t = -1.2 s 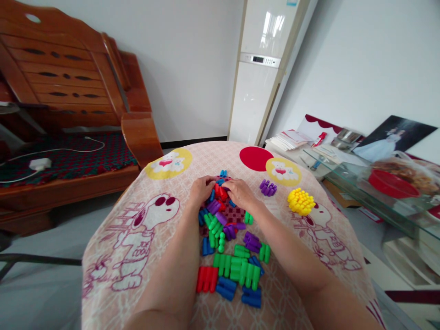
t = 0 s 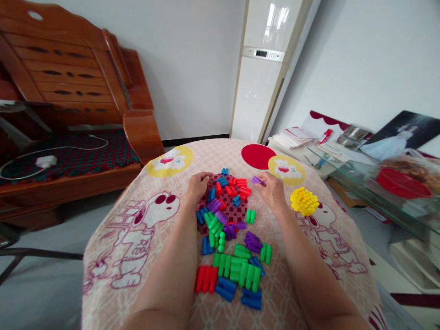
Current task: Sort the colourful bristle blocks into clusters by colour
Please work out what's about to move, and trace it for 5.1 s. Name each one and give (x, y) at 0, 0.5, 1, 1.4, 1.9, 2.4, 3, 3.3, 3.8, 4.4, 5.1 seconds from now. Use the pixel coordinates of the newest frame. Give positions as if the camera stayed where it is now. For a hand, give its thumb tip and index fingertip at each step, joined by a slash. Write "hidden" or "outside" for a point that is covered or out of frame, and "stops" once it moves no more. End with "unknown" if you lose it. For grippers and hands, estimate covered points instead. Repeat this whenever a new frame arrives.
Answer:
purple bristle block: (258, 181) (259, 196) (255, 195) (263, 186) hidden hidden hidden hidden hidden hidden hidden
purple bristle block: (221, 218) (221, 218) (221, 218) (221, 218) (221, 218) (232, 211) (266, 189) hidden hidden hidden hidden
purple bristle block: (214, 205) (214, 205) (214, 205) (214, 205) (214, 205) (214, 205) (214, 205) (214, 205) (216, 197) (279, 189) (275, 188)
right hand: (258, 184)/(254, 179) (267, 185)/(263, 186) (254, 197)/(255, 195) (266, 183)/(264, 184) (238, 194)/(238, 198) (240, 207)/(234, 208) (273, 191)/(267, 191) (251, 190)/(247, 190) (222, 200)/(218, 199) (283, 192)/(284, 190) (273, 194)/(278, 183)

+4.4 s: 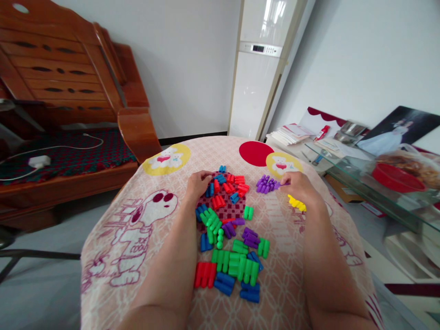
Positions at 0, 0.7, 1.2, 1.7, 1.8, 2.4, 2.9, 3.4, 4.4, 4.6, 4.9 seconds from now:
purple bristle block: (239, 222) (239, 222) (238, 221) (263, 191) (268, 192) (269, 191) (265, 189) hidden hidden hidden hidden
purple bristle block: (228, 229) (228, 229) (228, 229) (228, 229) (228, 229) (228, 229) (228, 229) (228, 229) (270, 192) (268, 193) hidden
red bristle block: hidden hidden hidden (253, 188) (260, 185) (245, 201) stops
right hand: (281, 188)/(281, 186) (270, 191)/(276, 179) (242, 220)/(241, 214) (264, 189)/(264, 192) (266, 188)/(267, 191) (270, 184)/(268, 185) (266, 191)/(265, 192) (242, 214)/(242, 214) (274, 195)/(273, 198) (272, 193)/(273, 194) (258, 209)/(262, 209)

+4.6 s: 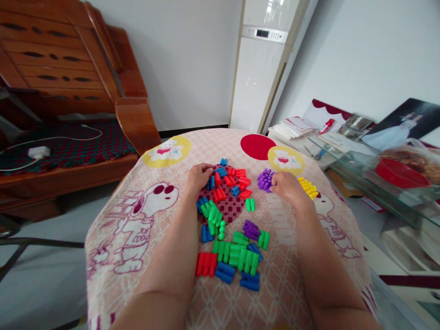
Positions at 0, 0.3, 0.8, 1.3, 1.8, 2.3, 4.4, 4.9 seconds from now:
purple bristle block: (252, 227) (252, 227) (252, 225) (286, 184) (278, 188) hidden hidden hidden
right hand: (274, 187)/(274, 187) (259, 202)/(263, 202) (254, 230)/(252, 226) (285, 181)/(285, 177) (279, 182)/(276, 185) (253, 220)/(255, 216) (250, 214)/(248, 218) (265, 215)/(263, 216)

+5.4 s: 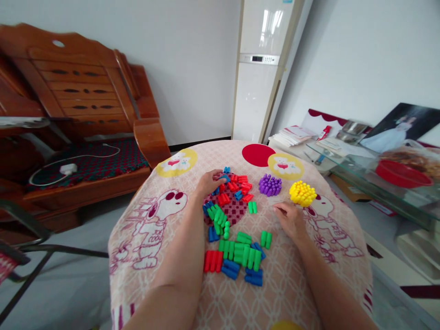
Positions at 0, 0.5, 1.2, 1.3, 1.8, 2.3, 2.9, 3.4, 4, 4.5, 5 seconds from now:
red bristle block: hidden hidden hidden hidden hidden (257, 213) (283, 202) (281, 201) (285, 205) stops
red bristle block: hidden hidden hidden hidden hidden hidden (240, 218) (240, 212) (261, 209) (262, 207) (297, 201)
left hand: (224, 180)/(224, 172) (227, 175)/(225, 167) (240, 203)/(245, 201) (237, 202)/(241, 202) (243, 206)/(243, 203) (255, 207)/(262, 204) (246, 201)/(249, 199) (238, 218)/(243, 213) (260, 214)/(261, 209) (261, 211)/(265, 203) (261, 203)/(265, 198)
right hand: (276, 208)/(272, 209) (276, 207)/(271, 208) (275, 207)/(270, 207) (274, 206)/(270, 207) (274, 205)/(270, 206) (262, 212)/(256, 211) (283, 204)/(282, 206) (279, 204)/(282, 205) (270, 210)/(263, 203) (263, 218)/(263, 202) (294, 206)/(299, 197)

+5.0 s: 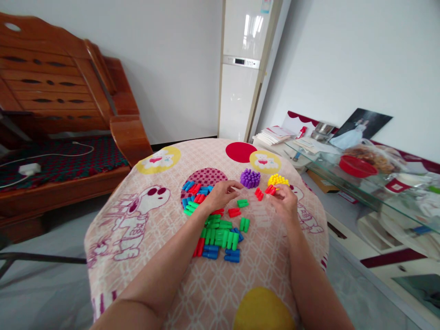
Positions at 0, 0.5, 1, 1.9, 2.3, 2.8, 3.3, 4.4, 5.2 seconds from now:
red bristle block: (234, 213) (234, 213) (236, 212) (254, 191) (257, 194) hidden hidden hidden hidden
red bristle block: (271, 191) (265, 197) (262, 198) (262, 198) (262, 198) (262, 198) (262, 198) hidden hidden
red bristle block: hidden hidden hidden (216, 199) (216, 199) (222, 198) (230, 197) (256, 204) (270, 193)
red bristle block: hidden hidden hidden (207, 200) (207, 200) (207, 200) (207, 200) (244, 189) (255, 196)
left hand: (239, 194)/(243, 190) (232, 193)/(237, 189) (233, 217)/(234, 212) (251, 195)/(253, 189) (253, 197)/(255, 188) (217, 197)/(219, 195) (232, 191)/(235, 190) (243, 187)/(243, 186) (253, 203)/(255, 196)
right hand: (268, 195)/(273, 188) (261, 199)/(265, 195) (256, 198)/(263, 194) (269, 191)/(270, 200) (268, 192)/(269, 200) (267, 192)/(268, 200) (267, 192)/(269, 201) (258, 200)/(259, 199) (271, 194)/(274, 196)

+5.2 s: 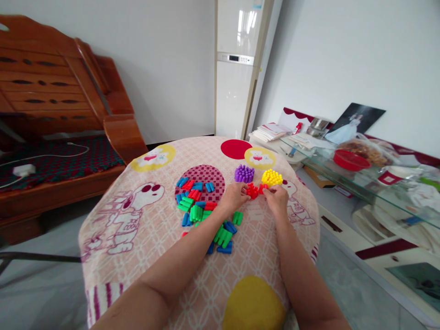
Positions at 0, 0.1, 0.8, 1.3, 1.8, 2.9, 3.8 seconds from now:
red bristle block: (210, 206) (210, 206) (210, 206) (210, 206) (210, 206) (239, 203) (237, 189)
left hand: (246, 198)/(249, 191) (246, 199)/(249, 191) (245, 201)/(248, 197) (247, 202)/(248, 197) (219, 183)/(221, 181) (237, 196)/(247, 195) (234, 189)/(239, 185)
right hand: (264, 189)/(267, 191) (263, 190)/(266, 193) (256, 200)/(257, 192) (253, 201)/(255, 195) (262, 186)/(263, 199) stops

